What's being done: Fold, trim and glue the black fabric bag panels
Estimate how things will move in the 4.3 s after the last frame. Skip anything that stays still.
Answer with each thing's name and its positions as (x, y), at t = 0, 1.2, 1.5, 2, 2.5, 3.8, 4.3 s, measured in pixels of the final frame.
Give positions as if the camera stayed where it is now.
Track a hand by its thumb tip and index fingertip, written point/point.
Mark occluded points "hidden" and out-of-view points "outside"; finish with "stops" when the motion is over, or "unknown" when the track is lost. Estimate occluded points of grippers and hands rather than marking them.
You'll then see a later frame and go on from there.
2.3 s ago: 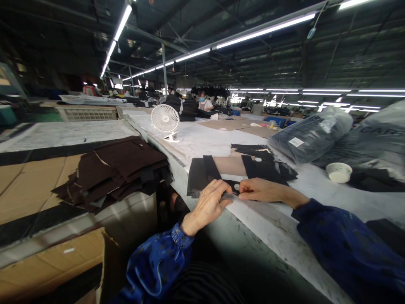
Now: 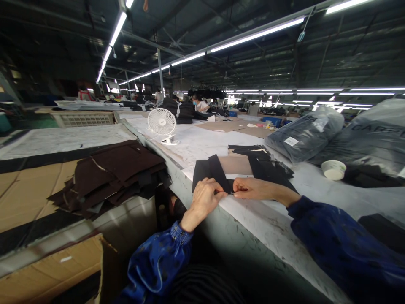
black bag panel with tan pocket: (237, 171) (238, 170) (245, 169) stops
left hand: (226, 193)/(223, 195) (224, 191)/(224, 193) (230, 189)/(229, 191) (223, 185)/(222, 183) (225, 190)/(222, 194) (218, 180)/(219, 178) (218, 187)/(215, 189)
right hand: (235, 195)/(238, 194) (241, 192)/(247, 190) (233, 191)/(237, 194) (232, 192)/(236, 193) (231, 192)/(234, 192) (229, 189)/(233, 191) (226, 192)/(231, 191)

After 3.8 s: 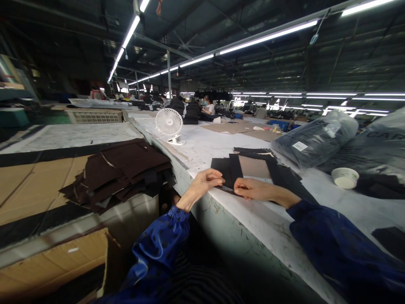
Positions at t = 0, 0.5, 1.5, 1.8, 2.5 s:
black bag panel with tan pocket: (254, 173) (254, 173) (250, 173) (249, 173) (246, 173)
left hand: (224, 182)/(225, 181) (224, 190)/(221, 191) (218, 188)/(215, 192) (216, 189)/(214, 192) (216, 208)/(217, 189)
right hand: (235, 192)/(238, 194) (232, 195)/(236, 194) (226, 193)/(236, 194) (223, 192)/(236, 194) (216, 194)/(233, 199)

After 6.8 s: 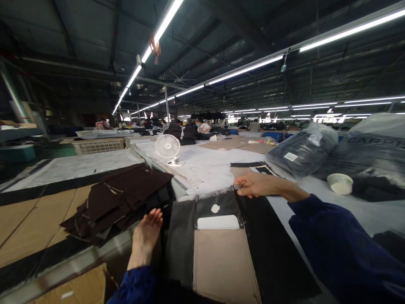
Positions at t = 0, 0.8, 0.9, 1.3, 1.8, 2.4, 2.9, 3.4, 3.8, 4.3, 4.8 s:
black bag panel with tan pocket: (223, 252) (237, 267) (236, 268) (235, 268) (229, 270) (226, 270) (228, 268) (234, 271) (231, 270) (248, 255) (253, 253)
left hand: (146, 209)/(152, 207) (227, 223)/(219, 223) (226, 222)/(219, 224) (219, 221)/(217, 224) (211, 214)/(210, 217) (211, 210)/(207, 216) (209, 208)/(208, 217) (216, 206)/(214, 226) (189, 198)/(203, 204) (192, 214)/(200, 212) (195, 218)/(200, 217)
right hand: (240, 197)/(242, 196) (228, 231)/(237, 219) (225, 233)/(236, 219) (227, 218)/(235, 217) (217, 211)/(215, 211) (216, 210)/(215, 214) (216, 212)/(213, 211) (222, 218)/(211, 203) (228, 214)/(230, 216) (235, 185)/(241, 188) (236, 181)/(242, 186)

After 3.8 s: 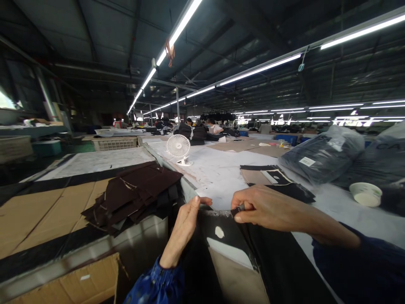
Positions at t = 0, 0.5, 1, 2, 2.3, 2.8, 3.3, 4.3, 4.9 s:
black bag panel with tan pocket: (242, 270) (259, 258) (264, 256) (265, 261) (259, 265) (253, 269) (255, 271) (251, 269) (250, 273)
left hand: (201, 196)/(213, 203) (202, 212)/(210, 211) (205, 216)/(210, 216) (214, 217)/(216, 224) (211, 218)/(212, 226) (210, 222)/(210, 227) (211, 224)/(212, 229) (204, 227)/(203, 230) (207, 230)/(207, 219)
right hand: (240, 215)/(241, 216) (247, 186)/(253, 190) (248, 182)/(254, 187) (231, 204)/(225, 197) (220, 224)/(209, 214) (215, 226)/(208, 215) (217, 226)/(210, 215) (219, 244)/(205, 219) (215, 240)/(210, 227)

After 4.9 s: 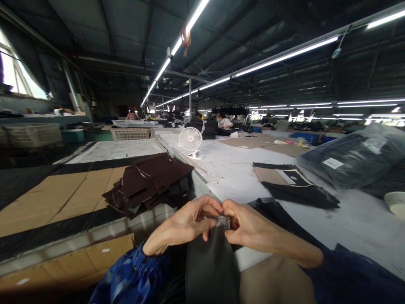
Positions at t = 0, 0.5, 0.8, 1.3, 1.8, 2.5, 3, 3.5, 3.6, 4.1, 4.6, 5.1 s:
black bag panel with tan pocket: (269, 274) (268, 272) (266, 271) (264, 270) (267, 271) (267, 271) (267, 268) (263, 271) (263, 271) (265, 272) (271, 272) (288, 286)
left hand: (223, 225)/(223, 214) (217, 224)/(219, 215) (218, 225)/(217, 231) (218, 224)/(216, 231) (217, 222)/(218, 226) (221, 226)/(222, 231) (217, 222)/(215, 227) (216, 224)/(212, 231) (216, 224)/(212, 232) (219, 225)/(214, 234) (233, 226)/(217, 233) (235, 227)/(230, 225)
right hand: (230, 236)/(225, 222) (232, 234)/(220, 218) (229, 244)/(215, 213) (233, 232)/(217, 217) (230, 226)/(218, 214) (230, 230)/(218, 217) (229, 223)/(215, 203) (222, 233)/(217, 216) (223, 232)/(218, 219) (221, 226)/(223, 225) (227, 198)/(221, 210) (299, 168)/(281, 178)

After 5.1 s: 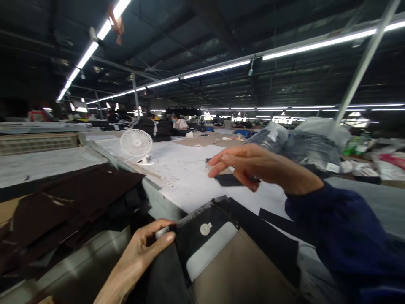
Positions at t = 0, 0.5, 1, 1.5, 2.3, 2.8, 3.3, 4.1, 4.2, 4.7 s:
black bag panel with tan pocket: (225, 263) (224, 253) (205, 222) (209, 230) (201, 237) (200, 237) (199, 239) (197, 240) (200, 235) (198, 244)
black fabric strip: (282, 225) (282, 225) (279, 230) (142, 273) (137, 279) (136, 280) (129, 285) (137, 284) (141, 279) hidden
left hand: (178, 230)/(177, 229) (176, 217)/(170, 221) (161, 211)/(164, 221) (155, 223)/(164, 234) (151, 226)/(163, 251) (164, 232)/(165, 252) (164, 231)/(165, 252) (162, 233)/(161, 258) (166, 231)/(164, 254) unknown
right hand: (219, 162)/(211, 172) (270, 211)/(269, 208) (255, 198)/(262, 198) (177, 226)/(183, 228) (172, 231)/(182, 237) (171, 231)/(181, 237) (164, 230)/(178, 233) (170, 225)/(178, 219) (175, 214)/(181, 211) (203, 215)/(203, 213)

